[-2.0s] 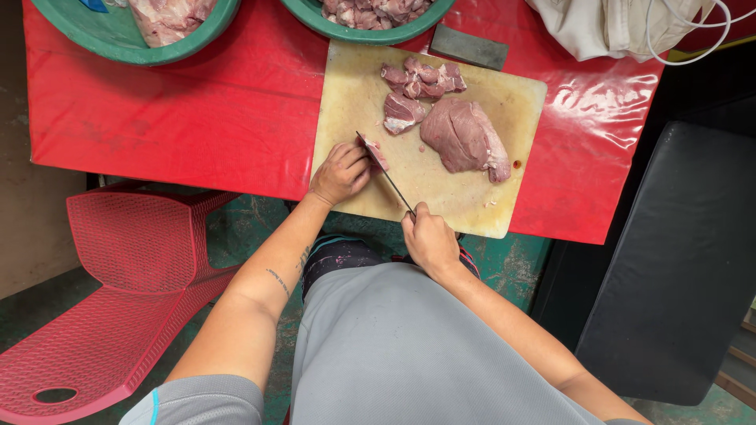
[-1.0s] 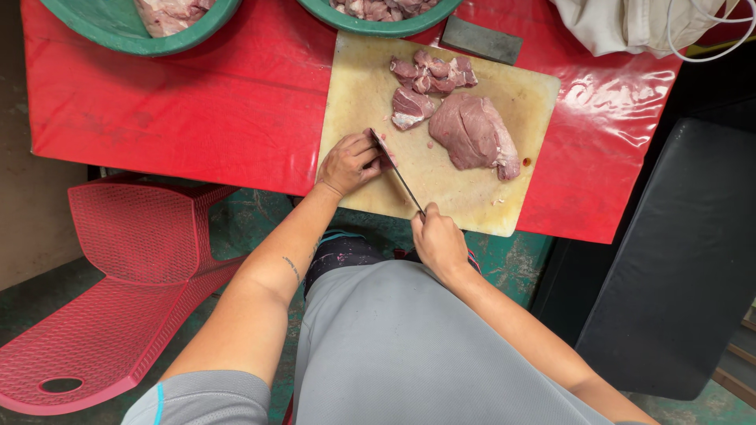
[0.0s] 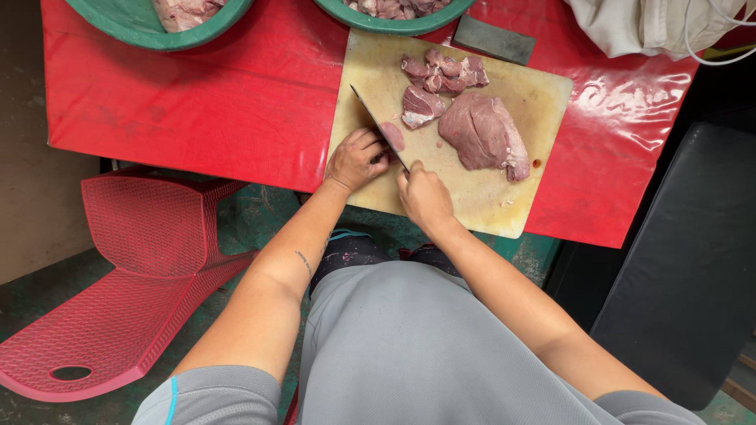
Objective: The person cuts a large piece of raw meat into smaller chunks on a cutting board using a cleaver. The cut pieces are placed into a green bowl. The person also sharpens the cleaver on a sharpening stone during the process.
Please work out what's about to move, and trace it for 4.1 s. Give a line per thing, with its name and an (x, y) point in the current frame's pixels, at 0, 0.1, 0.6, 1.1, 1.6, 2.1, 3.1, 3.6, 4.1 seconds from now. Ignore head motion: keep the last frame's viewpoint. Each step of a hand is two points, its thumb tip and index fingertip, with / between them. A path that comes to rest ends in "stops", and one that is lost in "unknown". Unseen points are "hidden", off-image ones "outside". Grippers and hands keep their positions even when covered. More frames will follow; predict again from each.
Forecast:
black-bladed cleaver: (378, 128) (392, 146) (420, 155) (398, 163) (378, 141) (362, 119) (486, 173) (467, 192) (469, 189)
small piece of raw meat: (383, 146) (382, 149) (383, 146) (379, 145) (378, 144) (375, 140) (417, 133) (459, 79) hidden
small fatty slice of meat: (392, 136) (400, 146) (427, 150) (427, 150) (427, 150) (427, 150) (426, 143) (465, 83) hidden
left hand: (386, 157)/(387, 145) (385, 155)/(387, 145) (378, 152)/(379, 140) (379, 155)/(380, 146) (379, 155)/(379, 146) (379, 155)/(380, 148) (427, 150)/(414, 120) (458, 88)/(465, 67) (415, 113)/(409, 92)
right hand: (402, 174)/(414, 179) (413, 191)/(426, 195) (437, 200)/(444, 207) (422, 205)/(432, 211) (404, 184)/(416, 190) (389, 162)/(402, 169) (490, 221)/(489, 237) (479, 237)/(479, 248) (480, 234)/(479, 244)

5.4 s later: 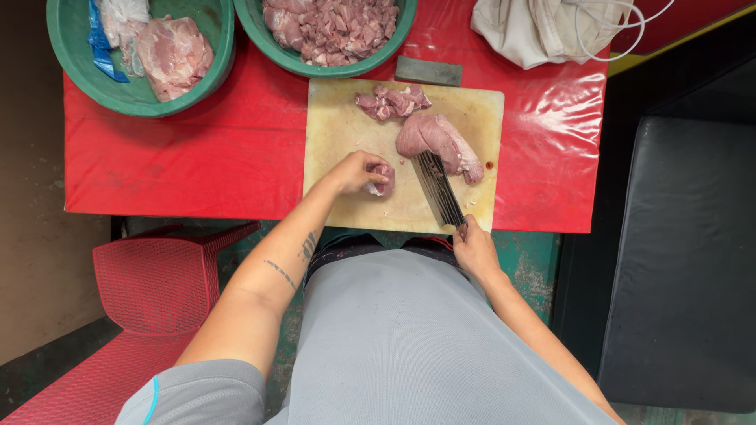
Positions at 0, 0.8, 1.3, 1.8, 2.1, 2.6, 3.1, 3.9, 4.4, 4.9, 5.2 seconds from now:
black-bladed cleaver: (438, 188) (406, 170) (397, 144) (400, 165) (399, 173) (393, 166) (386, 152) (387, 156) (394, 182) (386, 166) (388, 179)
meat chunk with a white fat edge: (380, 179) (375, 169) (376, 168) (376, 171) (374, 170) (374, 173) (371, 167) (371, 178) stops
left hand: (388, 179)/(391, 169) (363, 165)/(364, 151) (378, 171)/(365, 140) (377, 173)/(362, 141) (378, 174)/(363, 142) (376, 171)/(359, 142) (378, 173)/(359, 143) (374, 187)/(372, 175) (372, 187)/(370, 177) (371, 187)/(370, 176) (365, 187)/(370, 178)
right hand: (454, 228)/(462, 225) (423, 207)/(423, 217) (410, 180)/(414, 198) (412, 200)/(417, 219) (411, 205)/(417, 227) (406, 197)/(416, 218) (400, 184)/(408, 205) (399, 185)/(408, 207) (407, 213)/(418, 230) (397, 198)/(407, 215) (401, 209)/(411, 225)

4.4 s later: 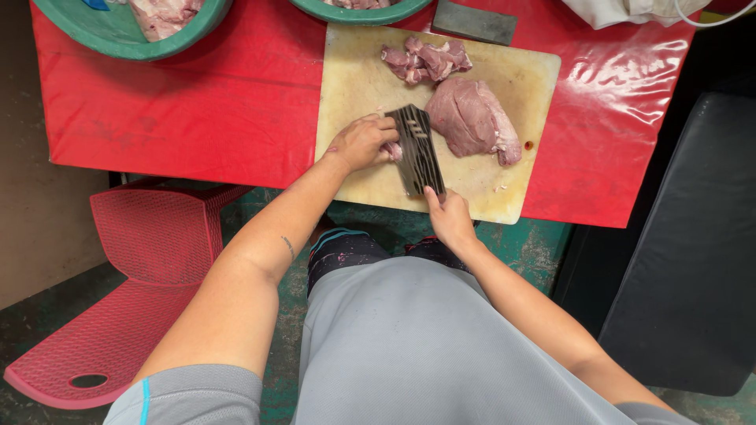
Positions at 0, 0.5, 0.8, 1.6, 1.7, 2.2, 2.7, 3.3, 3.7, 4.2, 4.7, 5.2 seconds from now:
black-bladed cleaver: (416, 151) (409, 131) (410, 148) (401, 139) (392, 116) (412, 165) (446, 151) (438, 152) (435, 155) (382, 126) (386, 130) (400, 144)
meat chunk with a white fat edge: (390, 148) (389, 150) (386, 150) (380, 152) (380, 152) (347, 119) (367, 131) (369, 131) (385, 123) stops
thick strip of raw meat: hidden hidden hidden hidden hidden (394, 126) (425, 105) (422, 115) stops
left hand: (391, 156)/(389, 144) (390, 156)/(389, 143) (383, 155)/(389, 145) (377, 162)/(385, 145) (377, 163)/(385, 145) (355, 128)/(351, 119) (372, 141)/(364, 121) (372, 125)/(369, 115) (380, 133)/(378, 119) (380, 137)/(380, 126) stops
right hand: (427, 188)/(436, 208) (418, 170)/(426, 189) (421, 184)/(430, 201) (415, 177)/(424, 190) (406, 157)/(418, 173) (433, 201)/(445, 212) (463, 192)/(474, 200) (457, 201)/(467, 202) (450, 199)/(462, 206) (408, 170)/(423, 173) (415, 171)/(430, 176) (426, 184)/(442, 188)

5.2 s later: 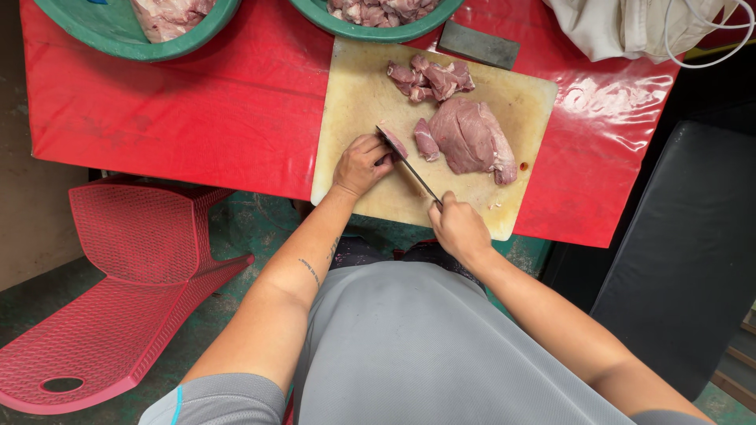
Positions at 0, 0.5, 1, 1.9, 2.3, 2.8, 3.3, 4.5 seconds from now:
black-bladed cleaver: (408, 164) (387, 139) (389, 154) (378, 140) (418, 181) (464, 189) (485, 191) (466, 195)
meat chunk with a white fat edge: (390, 145) (384, 145) (387, 148) (381, 156) (382, 157) (386, 158) (390, 158) (421, 119)
small pink slice of meat: hidden (401, 143) (401, 143) (401, 143) (401, 143) (418, 145) (446, 67) hidden
left hand: (391, 157)/(392, 147) (388, 158)/(389, 147) (384, 163)/(388, 151) (380, 163)/(386, 151) (372, 164)/(377, 155) (408, 151)/(415, 136) (448, 80)/(450, 62) (425, 129)/(423, 119)
right hand: (432, 205)/(447, 208) (415, 180)/(428, 183) (420, 197)/(433, 199) (408, 179)/(420, 184) (447, 218)/(457, 221) (483, 235)/(487, 243) (496, 238)/(496, 249) (483, 239)/(486, 246)

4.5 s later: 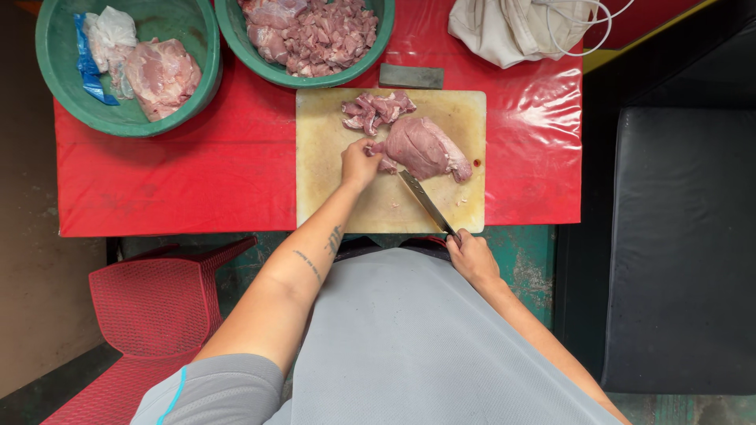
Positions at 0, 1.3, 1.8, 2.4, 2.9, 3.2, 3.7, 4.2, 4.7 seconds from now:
black-bladed cleaver: (425, 201) (395, 182) (372, 178) (370, 177) (350, 153) (375, 179) (374, 173) (373, 186) (379, 189)
thick strip of raw meat: (389, 163) (368, 172) (367, 175) (366, 176) (364, 182) stops
left hand: (379, 155)/(377, 148) (362, 182)/(364, 171) (364, 183)/(364, 174) (364, 182)/(363, 173) (366, 182)/(364, 175) (366, 182)/(363, 172) (357, 183)/(356, 175) (361, 186)/(361, 178) (361, 186)/(361, 178)
right hand: (449, 236)/(457, 244) (419, 216)/(428, 222) (396, 209)/(409, 216) (394, 209)/(408, 218) (374, 184)/(386, 191) (399, 208)/(413, 218) (400, 207)/(411, 216) (398, 216)/(411, 223) (404, 220)/(415, 228)

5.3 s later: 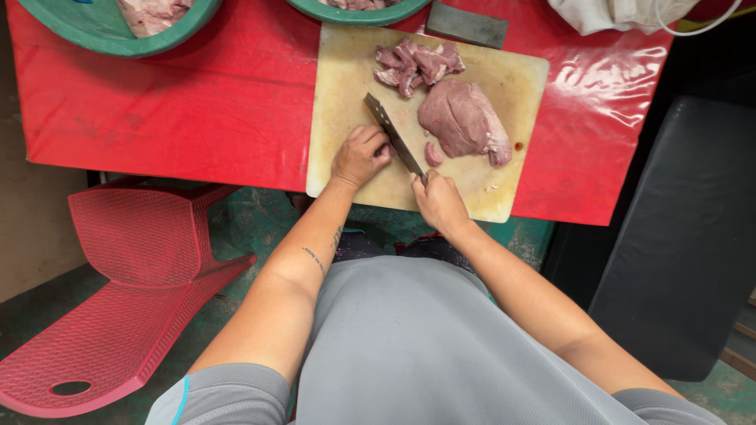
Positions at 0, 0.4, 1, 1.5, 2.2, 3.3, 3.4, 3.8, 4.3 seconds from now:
black-bladed cleaver: (393, 135) (448, 149) (486, 180) (484, 184) (485, 193) (488, 195) (489, 197) (487, 187) (446, 145)
large slab of raw meat: (463, 120) (463, 120) (463, 120) (463, 120) (475, 112) (434, 134) (442, 123) (443, 118) (412, 121)
thick strip of raw meat: (386, 144) (386, 144) (438, 138) (422, 41) hidden hidden hidden hidden hidden
left hand: (388, 148)/(387, 140) (385, 155)/(390, 145) (439, 157)/(447, 141) (431, 66)/(429, 35) (464, 94)/(457, 75) (445, 133)/(447, 117) (460, 120)/(455, 105) (437, 101)/(425, 96) (369, 127)/(366, 131)
right hand: (416, 177)/(425, 187) (468, 200)/(467, 205) (497, 225)/(497, 233) (498, 229)/(498, 235) (498, 239)/(498, 245) (500, 241)/(500, 251) (501, 241)/(502, 253) (502, 232)/(507, 243) (468, 198)/(473, 193)

